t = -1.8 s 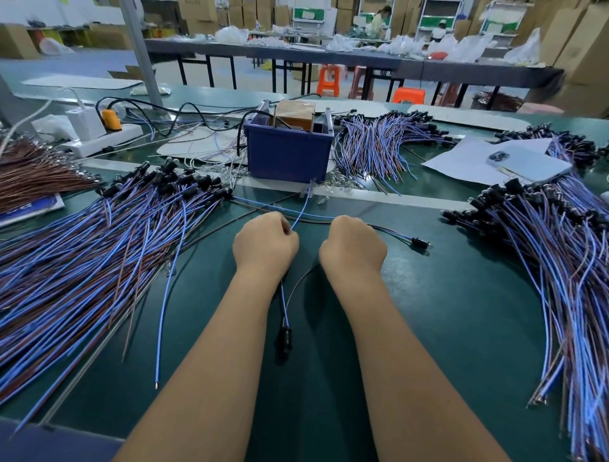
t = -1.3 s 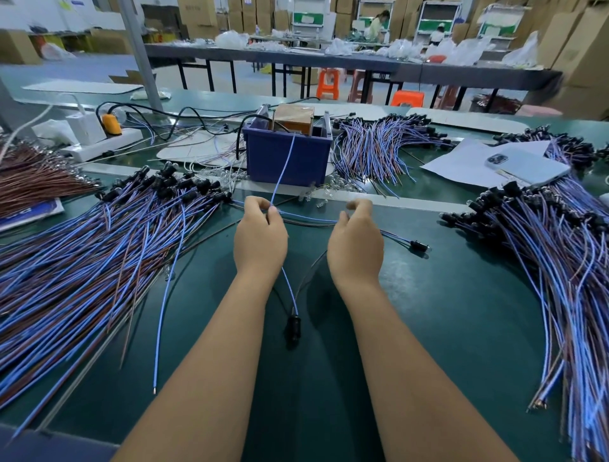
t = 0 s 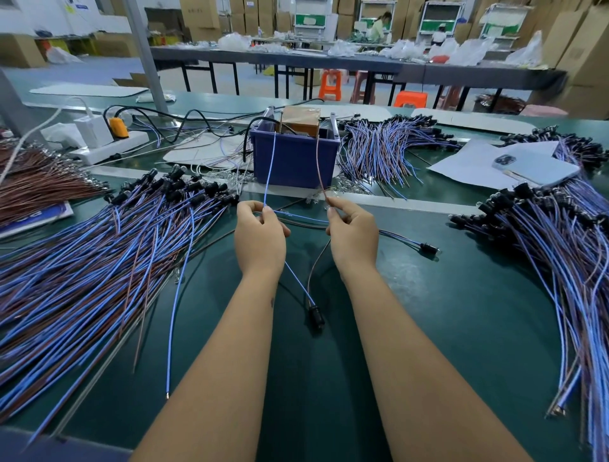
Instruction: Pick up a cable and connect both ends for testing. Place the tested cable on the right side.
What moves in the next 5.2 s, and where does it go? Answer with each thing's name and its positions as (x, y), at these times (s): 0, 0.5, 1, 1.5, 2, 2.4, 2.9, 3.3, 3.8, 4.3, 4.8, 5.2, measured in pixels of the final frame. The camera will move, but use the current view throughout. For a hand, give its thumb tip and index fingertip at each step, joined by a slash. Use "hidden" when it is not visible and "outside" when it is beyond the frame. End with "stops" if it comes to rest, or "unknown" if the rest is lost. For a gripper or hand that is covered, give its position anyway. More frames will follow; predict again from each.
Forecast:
blue and brown cable with black bulb socket: (287, 265) (288, 266) (288, 266) (287, 265) (288, 267) (289, 267) (289, 267) (299, 267) (280, 258) (270, 256) (293, 210) (386, 243)
left hand: (263, 207)/(269, 209) (268, 206)/(274, 209) (271, 207)/(276, 209) (273, 205)/(277, 207) (278, 209)/(281, 209) (277, 207)/(281, 207) (276, 207)/(281, 207) (300, 197)/(324, 205) (259, 205)/(286, 204) (233, 213)/(261, 212) (252, 202)/(257, 208) (412, 241)/(420, 235)
right hand: (331, 208)/(324, 194) (331, 209)/(323, 195) (330, 209)/(322, 197) (329, 209)/(321, 196) (328, 209)/(321, 196) (329, 210)/(322, 195) (328, 210)/(321, 195) (303, 218)/(295, 201) (282, 250)/(264, 211) (279, 264)/(264, 245) (317, 204)/(303, 207) (434, 192)/(423, 200)

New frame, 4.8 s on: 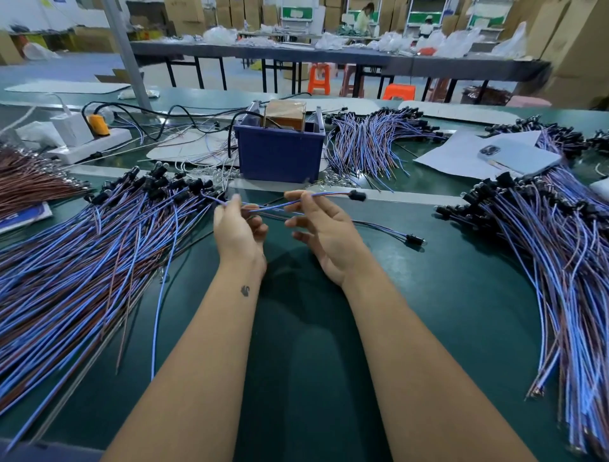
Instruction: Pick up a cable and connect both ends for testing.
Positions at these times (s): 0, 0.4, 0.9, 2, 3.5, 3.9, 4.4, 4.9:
blue and brown cable with black bulb socket: (278, 205) (371, 235) outside hidden hidden hidden hidden hidden
blue and brown cable with black bulb socket: (284, 216) (284, 216) (284, 216) (319, 249) (312, 226) (311, 273) (326, 251) (326, 243)
left hand: (237, 198)/(242, 204) (396, 231)/(404, 226) (566, 324)/(599, 319) (282, 214)/(281, 199) (264, 197)/(271, 193) (264, 196)/(272, 191) (262, 193)/(271, 188) (258, 191)/(267, 186)
right hand: (302, 198)/(288, 200) (418, 183)/(407, 190) (583, 211)/(597, 197) (305, 223)/(306, 228) (319, 236)/(318, 232) (316, 214)/(319, 216) (341, 203)/(336, 191) (331, 204)/(326, 192)

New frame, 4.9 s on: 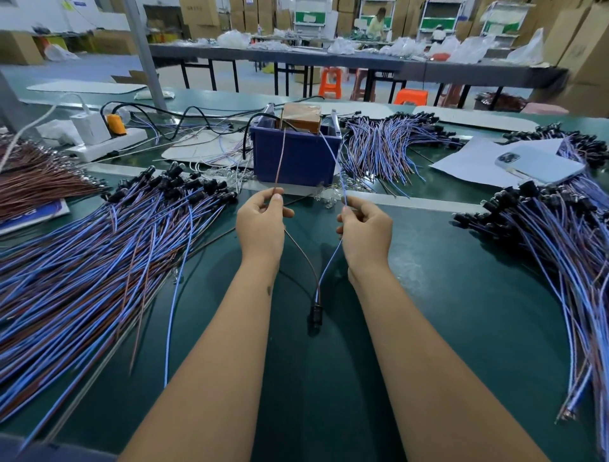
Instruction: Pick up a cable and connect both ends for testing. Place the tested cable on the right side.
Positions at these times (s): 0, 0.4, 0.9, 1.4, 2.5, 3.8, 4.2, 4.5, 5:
blue and brown cable with black bulb socket: (338, 248) (338, 245) (336, 243) (329, 258) (348, 221) hidden hidden hidden hidden
left hand: (273, 194)/(282, 189) (266, 194)/(274, 190) (265, 194)/(272, 188) (304, 193)/(319, 199) (346, 225)/(348, 225) (259, 232)/(272, 222) (222, 224)/(203, 211) (200, 213)/(182, 199) (242, 178)/(256, 181)
right hand: (347, 209)/(341, 197) (341, 210)/(334, 197) (337, 211)/(330, 196) (321, 206)/(323, 197) (376, 208)/(366, 210) (309, 228)/(325, 204) (295, 234)/(295, 225) (296, 232)/(292, 227) (312, 211)/(297, 217)

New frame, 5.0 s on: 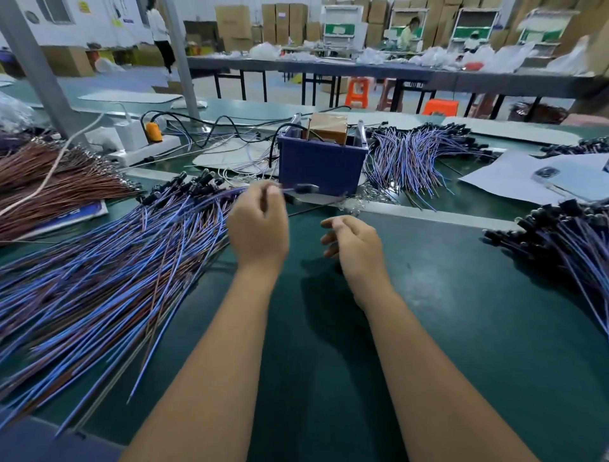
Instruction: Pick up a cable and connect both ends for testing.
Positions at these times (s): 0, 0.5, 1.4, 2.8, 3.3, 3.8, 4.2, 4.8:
blue and brown cable with black bulb socket: (219, 198) (347, 217) (354, 214) (315, 258) (313, 250) (310, 260) stops
blue and brown cable with black bulb socket: (215, 202) (340, 212) (250, 242) (240, 226) stops
left hand: (269, 187)/(282, 190) (365, 248)/(360, 270) (250, 230)/(211, 196) (313, 208)/(320, 207) (314, 211)/(321, 209) (302, 213)/(309, 216) (291, 214)/(297, 217) (276, 214)/(284, 215)
right hand: (335, 221)/(321, 227) (352, 215)/(346, 213) (350, 230)/(356, 210) (359, 218)/(353, 203) (359, 220)/(354, 212) (348, 219)/(343, 210) (344, 219)/(339, 209) (338, 220)/(334, 210)

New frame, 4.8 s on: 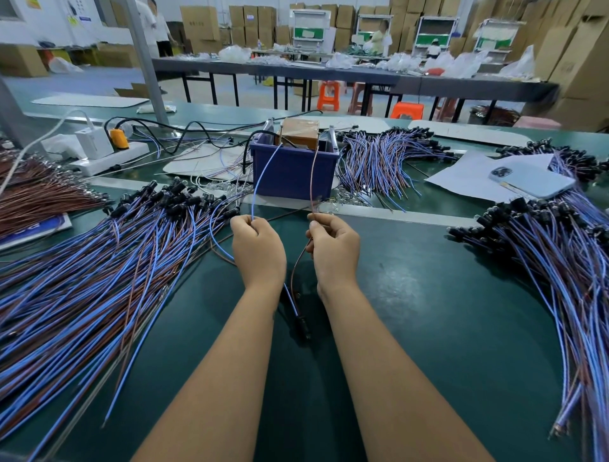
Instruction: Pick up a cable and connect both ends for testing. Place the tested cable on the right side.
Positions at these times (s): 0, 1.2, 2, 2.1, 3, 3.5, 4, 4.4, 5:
blue and brown cable with black bulb socket: (283, 267) (285, 268) (285, 270) (285, 269) (291, 266) (289, 252) (304, 217) (404, 270) outside
left hand: (251, 221)/(259, 221) (266, 224)/(274, 232) (266, 225)/(272, 234) (267, 225)/(272, 235) (286, 217)/(302, 224) (286, 212)/(293, 231) (277, 210)/(275, 211) (414, 277)/(420, 273) (505, 312)/(538, 311)
right hand: (313, 225)/(308, 215) (312, 226)/(305, 216) (314, 228)/(306, 218) (314, 229)/(306, 219) (299, 225)/(298, 214) (299, 229)/(290, 222) (320, 210)/(305, 212) (430, 213)/(416, 223) (584, 234)/(594, 227)

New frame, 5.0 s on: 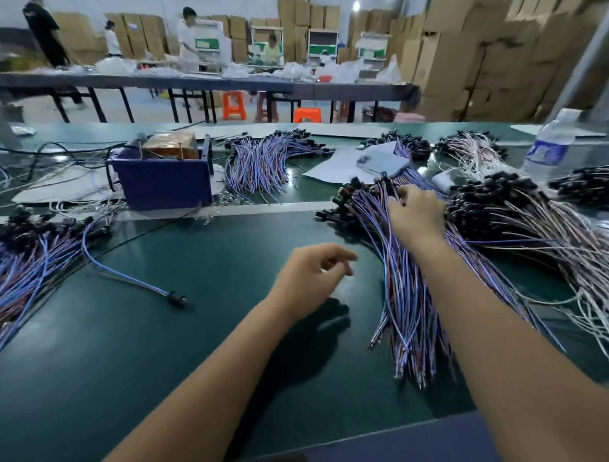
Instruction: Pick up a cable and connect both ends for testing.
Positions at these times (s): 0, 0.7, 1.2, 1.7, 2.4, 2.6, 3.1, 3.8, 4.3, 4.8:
blue and brown cable with black bulb socket: (88, 255) (90, 261) (158, 260) (189, 269) (163, 283) (163, 282) (164, 277) (161, 276) (161, 275) (165, 273)
left hand: (338, 266)/(356, 259) (111, 262)/(91, 241) (140, 241)/(123, 223) (182, 250)/(182, 228) (146, 236)/(149, 224) (145, 238)/(149, 225) (139, 232)/(142, 221) (134, 233)/(136, 223) (134, 234)/(137, 223) (146, 225)/(152, 215)
right hand: (391, 197)/(401, 191) (141, 287)/(142, 284) (162, 252)/(160, 256) (175, 242)/(174, 244) (210, 225)/(203, 232) (213, 220)/(205, 224) (219, 213)/(211, 214) (215, 213)/(208, 212) (217, 214)/(208, 212) (206, 208)/(200, 205)

